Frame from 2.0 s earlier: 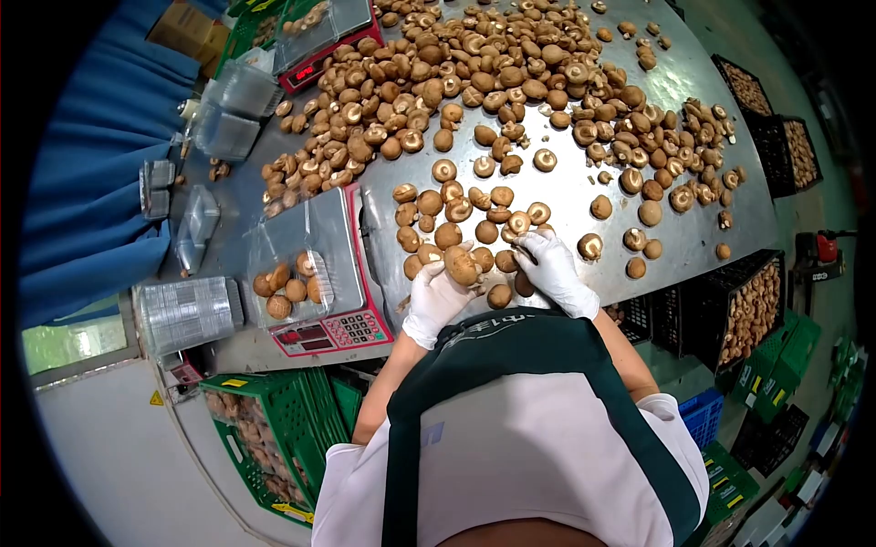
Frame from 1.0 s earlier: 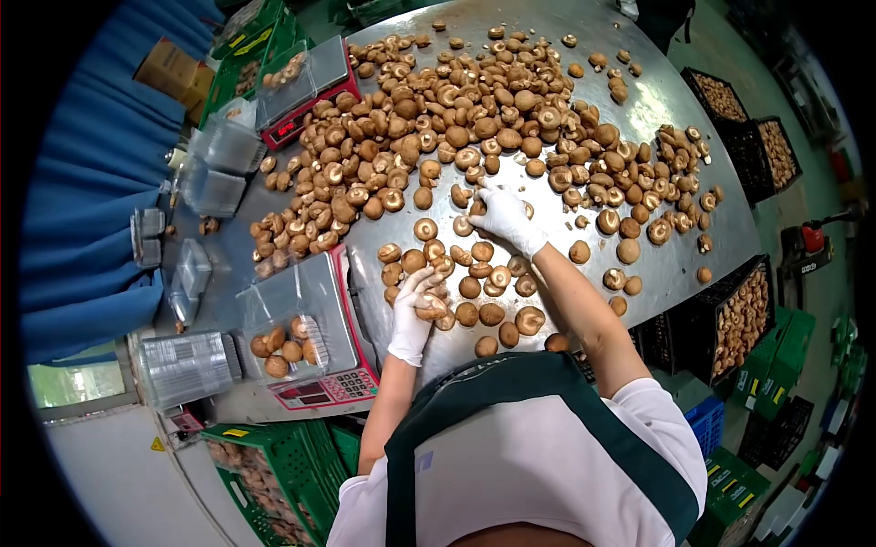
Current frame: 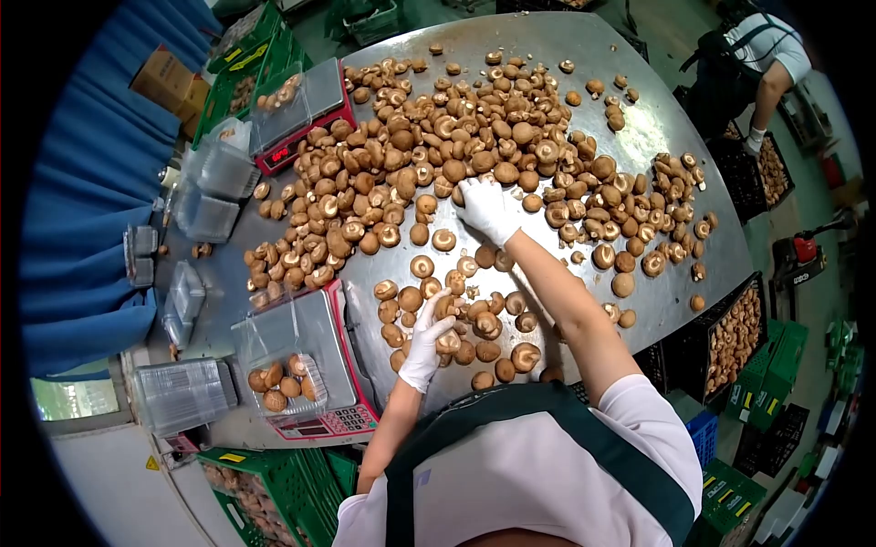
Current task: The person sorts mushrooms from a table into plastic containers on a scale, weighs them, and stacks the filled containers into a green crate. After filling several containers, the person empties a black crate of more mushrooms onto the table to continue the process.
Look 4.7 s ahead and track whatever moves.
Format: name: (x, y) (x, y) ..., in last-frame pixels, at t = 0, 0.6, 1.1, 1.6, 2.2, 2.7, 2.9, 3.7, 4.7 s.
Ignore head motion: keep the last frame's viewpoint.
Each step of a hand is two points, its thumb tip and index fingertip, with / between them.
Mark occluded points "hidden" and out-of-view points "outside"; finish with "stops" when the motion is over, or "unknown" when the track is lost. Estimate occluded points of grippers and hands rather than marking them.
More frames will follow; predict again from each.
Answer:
handful of brown mushrooms: (449, 332) (448, 332) (445, 333) (449, 334) (456, 335) (452, 339) (448, 341) (443, 351) (461, 351)
left hand: (453, 321)/(449, 290) (434, 305)/(454, 294) (425, 312)/(463, 295) (423, 318)/(457, 298) (423, 317)/(463, 294) (405, 322)/(452, 302) (403, 325)/(449, 305) (398, 333)/(451, 319) (416, 327)/(474, 314)
right hand: (461, 203)/(464, 191) (471, 309)/(465, 283) (569, 203)/(574, 191) (501, 307)/(505, 286) (608, 209)/(615, 197) (538, 272)/(547, 253) (566, 199)/(585, 179) (568, 257)/(572, 236) (553, 279)/(521, 274)

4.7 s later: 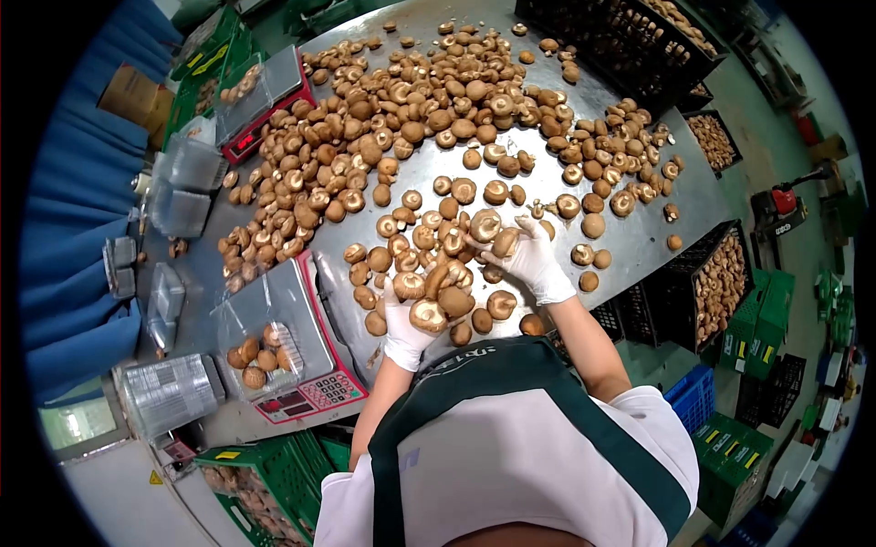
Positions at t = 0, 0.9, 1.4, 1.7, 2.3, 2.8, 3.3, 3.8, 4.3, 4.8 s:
handful of brown mushrooms: (431, 298) (225, 393) (216, 398) (216, 398) (216, 398) (216, 387) (228, 388) (219, 388) stops
few brown mushrooms: (494, 232) (293, 338) (297, 339) (339, 334) (312, 358) (313, 358) (276, 373) hidden hidden hidden
left hand: (382, 276)/(441, 260) (200, 408)/(212, 364) (256, 398)/(213, 367) (220, 389)/(201, 374) (245, 369)/(240, 346) (233, 366)/(223, 352) (244, 370)/(239, 350) (259, 390)/(229, 354) (219, 366)/(214, 356) (193, 388)/(203, 364)
right hand: (517, 219)/(484, 217) (283, 343)/(283, 313) (275, 338)/(277, 313) (325, 312)/(323, 308) (293, 342)/(294, 337) (297, 343)/(298, 341) (255, 364)/(257, 348) (346, 238)/(347, 236) (288, 264)/(298, 246) (245, 341)/(245, 323)

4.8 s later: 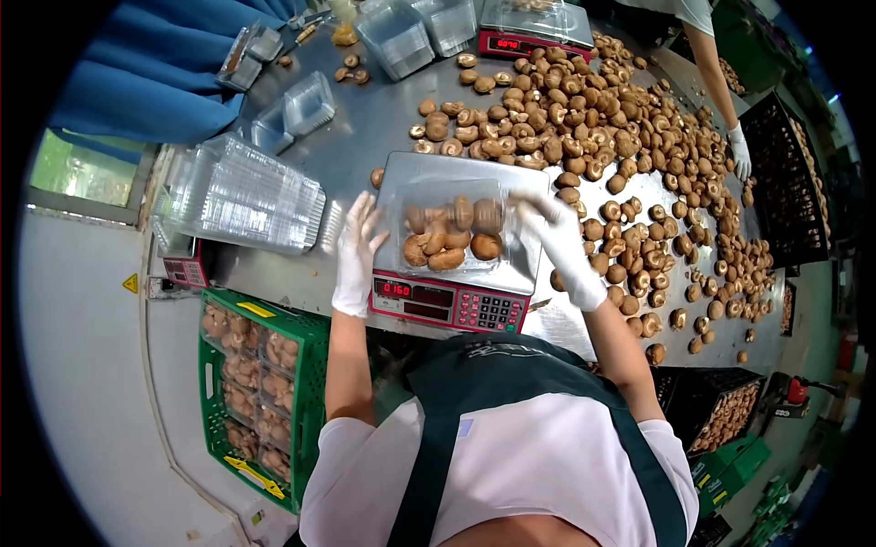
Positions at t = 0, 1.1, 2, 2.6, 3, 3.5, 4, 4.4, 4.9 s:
clear plastic clamshell container: (452, 230) (434, 318) (226, 374) hidden hidden hidden hidden hidden hidden
clear plastic clamshell container: hidden hidden hidden hidden hidden hidden hidden (230, 101) (454, 211)
handful of brown mushrooms: (446, 235) (415, 339) (216, 386) hidden hidden hidden hidden hidden hidden
left hand: (348, 213)/(365, 195) (389, 319)/(362, 303) (201, 398)/(212, 391) (191, 210)/(182, 193) (209, 177)/(208, 161) (206, 181)/(207, 175) (206, 179)/(202, 175) (232, 135)/(226, 126) (458, 266)/(458, 251)
right hand: (515, 213)/(512, 195) (490, 293)/(489, 292) (436, 321)/(431, 318) (479, 320)/(480, 313) (552, 344)/(550, 338) (598, 335)/(595, 330) (623, 333)/(619, 329) (653, 326)/(647, 322) (702, 339)/(701, 337)

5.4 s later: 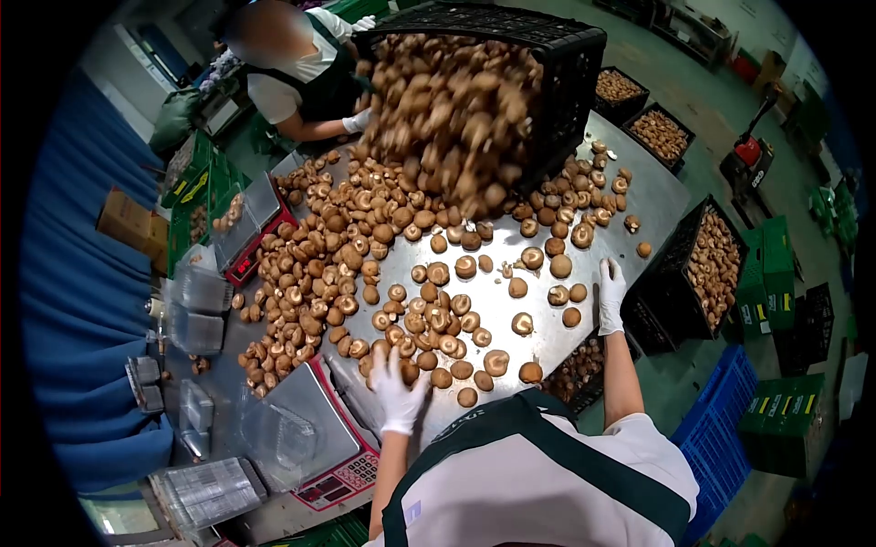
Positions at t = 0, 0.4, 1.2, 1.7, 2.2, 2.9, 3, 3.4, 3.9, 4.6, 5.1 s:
left hand: (428, 375)/(394, 349) (448, 362)/(415, 336) (456, 377)/(437, 358) (452, 371)/(436, 356) (452, 370)/(435, 356) (449, 368)/(436, 357) (450, 368)/(436, 356) (477, 374)/(463, 347) (532, 361)/(539, 326) (531, 361)/(536, 324) (528, 361)/(529, 324)
right hand: (603, 261)/(607, 258) (597, 244)/(602, 239) (586, 245)/(589, 238) stops

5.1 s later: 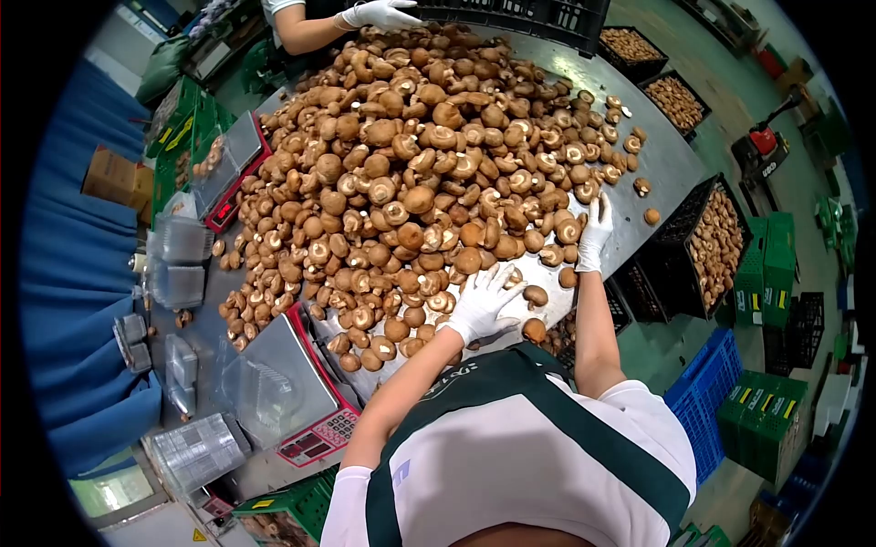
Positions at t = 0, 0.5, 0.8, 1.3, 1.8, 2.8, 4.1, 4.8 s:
brown mushroom: hidden hidden hidden hidden hidden hidden (535, 255) (483, 302)
left hand: (518, 322)/(523, 282) (490, 322)/(489, 292) (463, 322)/(455, 294) (459, 324)/(449, 296) (461, 324)/(452, 301) (442, 297)/(471, 296) (464, 306)/(486, 295) (469, 309)/(481, 293)
right hand: (594, 200)/(600, 193) (599, 218)/(605, 211) (568, 221)/(577, 202) (573, 213)/(582, 196) (546, 232)/(556, 216) (473, 313)/(465, 289) (548, 249)/(527, 253) (492, 296)/(492, 299)

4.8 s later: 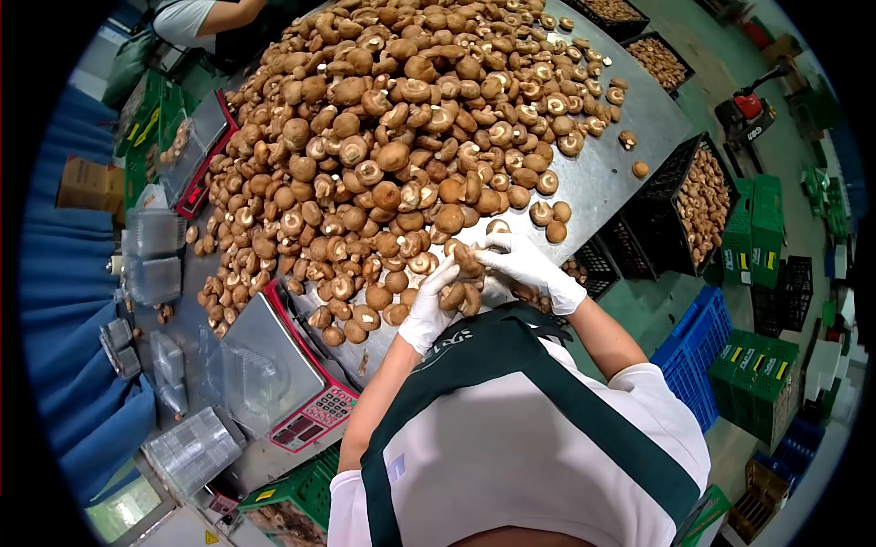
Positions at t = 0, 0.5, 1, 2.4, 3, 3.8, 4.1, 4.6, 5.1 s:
handful of brown mushrooms: (460, 294) (460, 290) (454, 299) (461, 292) (461, 295) (268, 348) (249, 389) stops
pair of brown mushrooms: hidden hidden (560, 180) (505, 214) (490, 234) hidden hidden hidden hidden
brown mushroom with pale underside: hidden hidden hidden hidden hidden (498, 232) (498, 232) (496, 211) (457, 261)
left hand: (454, 269)/(465, 251) (441, 266)/(466, 265) (443, 272)/(469, 261) (473, 299)/(473, 259) (443, 266)/(474, 262) (251, 347)/(254, 320) (236, 389)/(220, 382) (283, 332)/(275, 318) (449, 278)/(455, 262)
right hand: (477, 253)/(478, 257) (586, 220)/(589, 216) (553, 188)/(557, 180) (539, 191)/(496, 191) (539, 210)/(493, 201) (585, 274)/(581, 256) (529, 225)/(528, 207) (501, 207)/(492, 206) (464, 264)/(451, 250)

